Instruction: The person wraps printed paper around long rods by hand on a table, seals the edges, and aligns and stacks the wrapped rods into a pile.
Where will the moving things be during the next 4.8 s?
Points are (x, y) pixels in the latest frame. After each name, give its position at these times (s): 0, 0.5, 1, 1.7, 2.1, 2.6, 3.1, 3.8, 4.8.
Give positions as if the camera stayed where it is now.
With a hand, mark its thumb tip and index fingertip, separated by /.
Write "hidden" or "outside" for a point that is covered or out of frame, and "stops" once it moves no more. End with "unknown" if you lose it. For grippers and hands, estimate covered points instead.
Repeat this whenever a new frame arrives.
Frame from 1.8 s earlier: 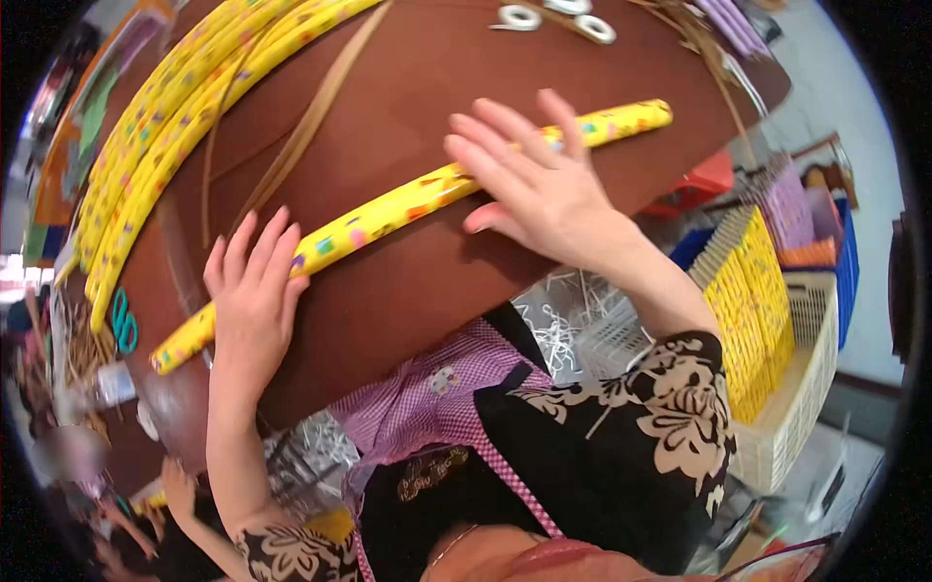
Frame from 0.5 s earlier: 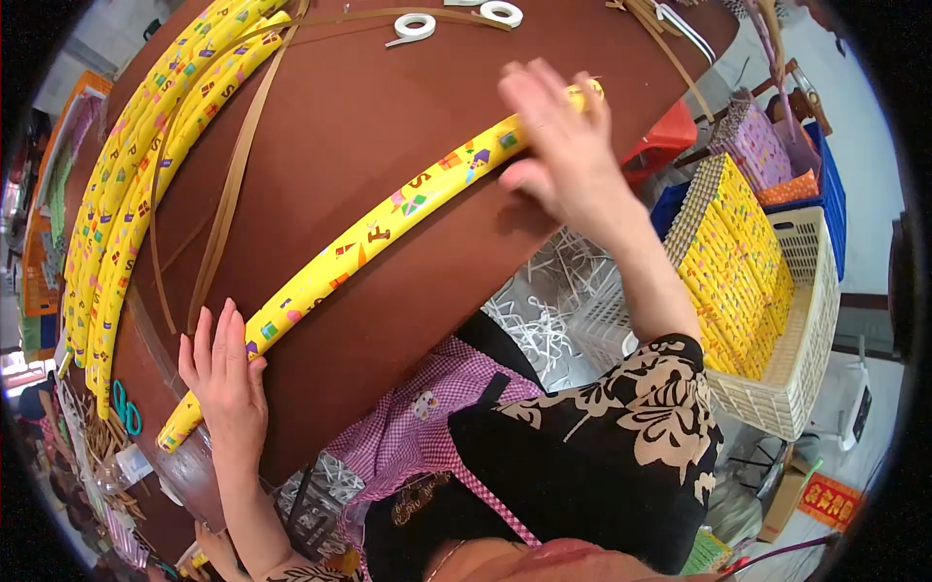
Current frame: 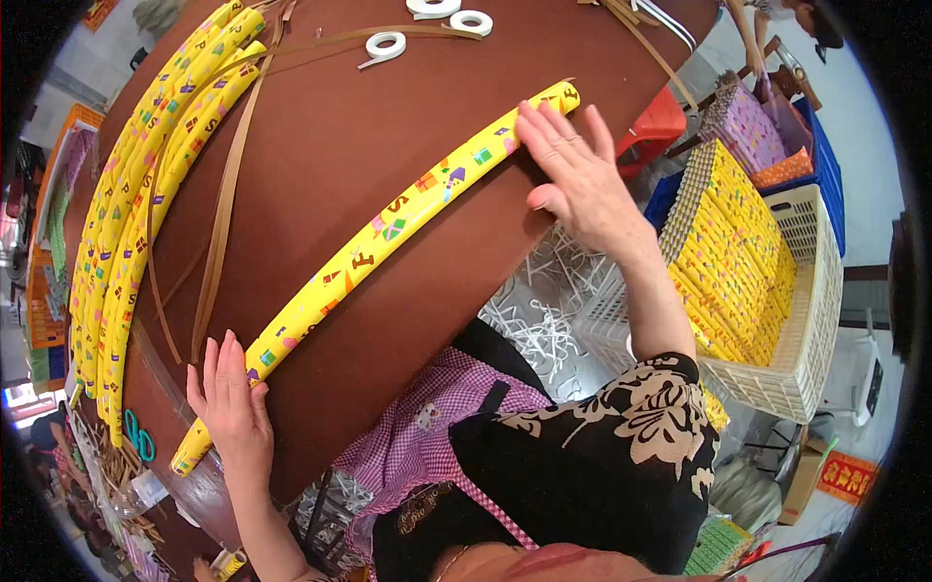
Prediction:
rod wrapped in yellow printed paper: (371, 244) (351, 265) (265, 359) (124, 302) (108, 249) (120, 229) (127, 247) (134, 207) (137, 205)
long brown paper strip: (185, 119) (185, 119) (185, 119) hidden hidden (180, 169) (219, 203) (212, 227) (212, 227)
right hand: (522, 204)/(522, 118) (589, 123)/(579, 84) (447, 232)/(397, 174) (324, 100)/(277, 78) (131, 154)/(112, 150) (145, 151)/(130, 144) (160, 159)/(141, 155) (160, 159)/(142, 157) (236, 40)/(237, 30)

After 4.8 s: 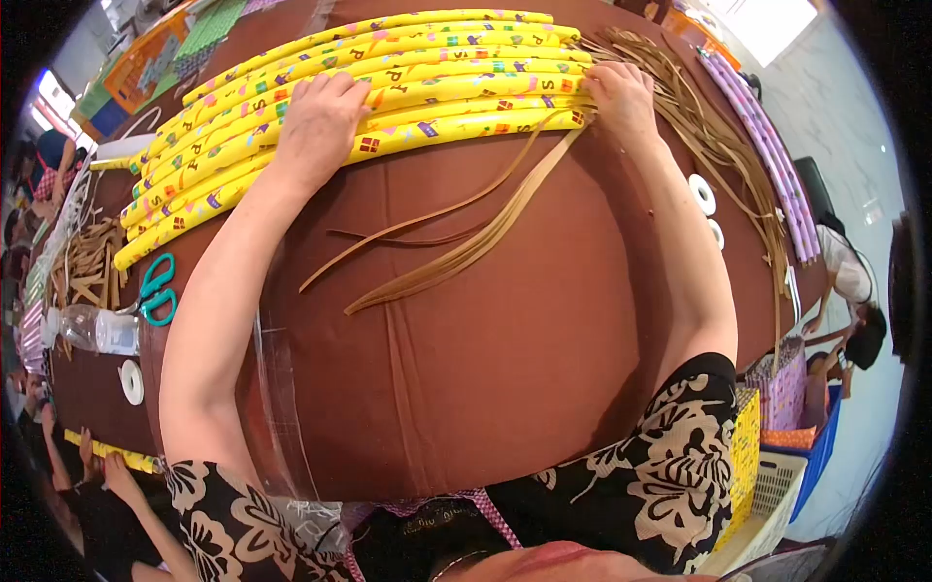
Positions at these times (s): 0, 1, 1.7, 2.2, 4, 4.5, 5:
rod wrapped in yellow printed paper: (379, 99) (328, 100) stops
left hand: (364, 110)/(367, 90) (221, 505)/(209, 497) unknown
right hand: (586, 83)/(592, 75) (370, 220)/(323, 203) unknown

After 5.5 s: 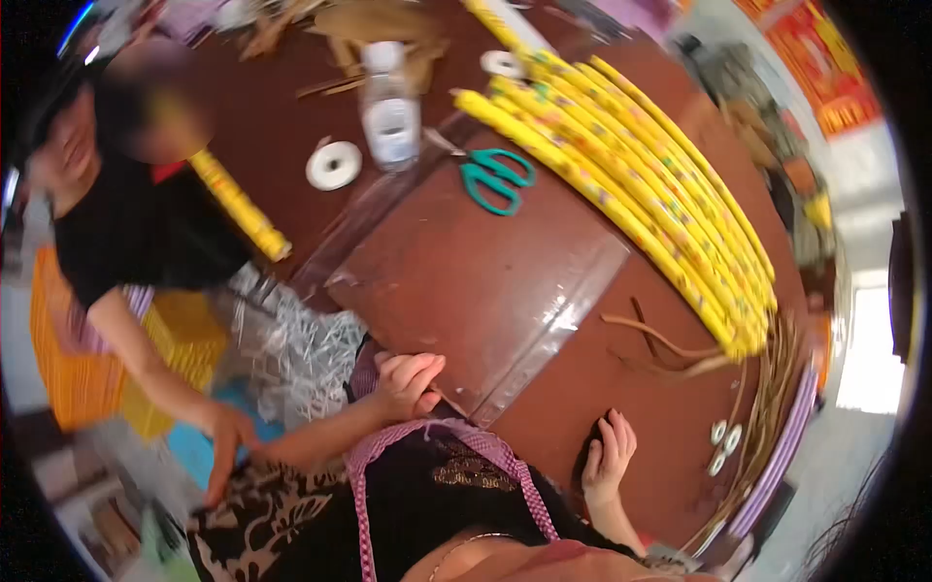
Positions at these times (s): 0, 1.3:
left hand: (438, 397)/(437, 361) (354, 395)/(363, 389)
right hand: (595, 443)/(601, 423) (469, 409)/(464, 382)

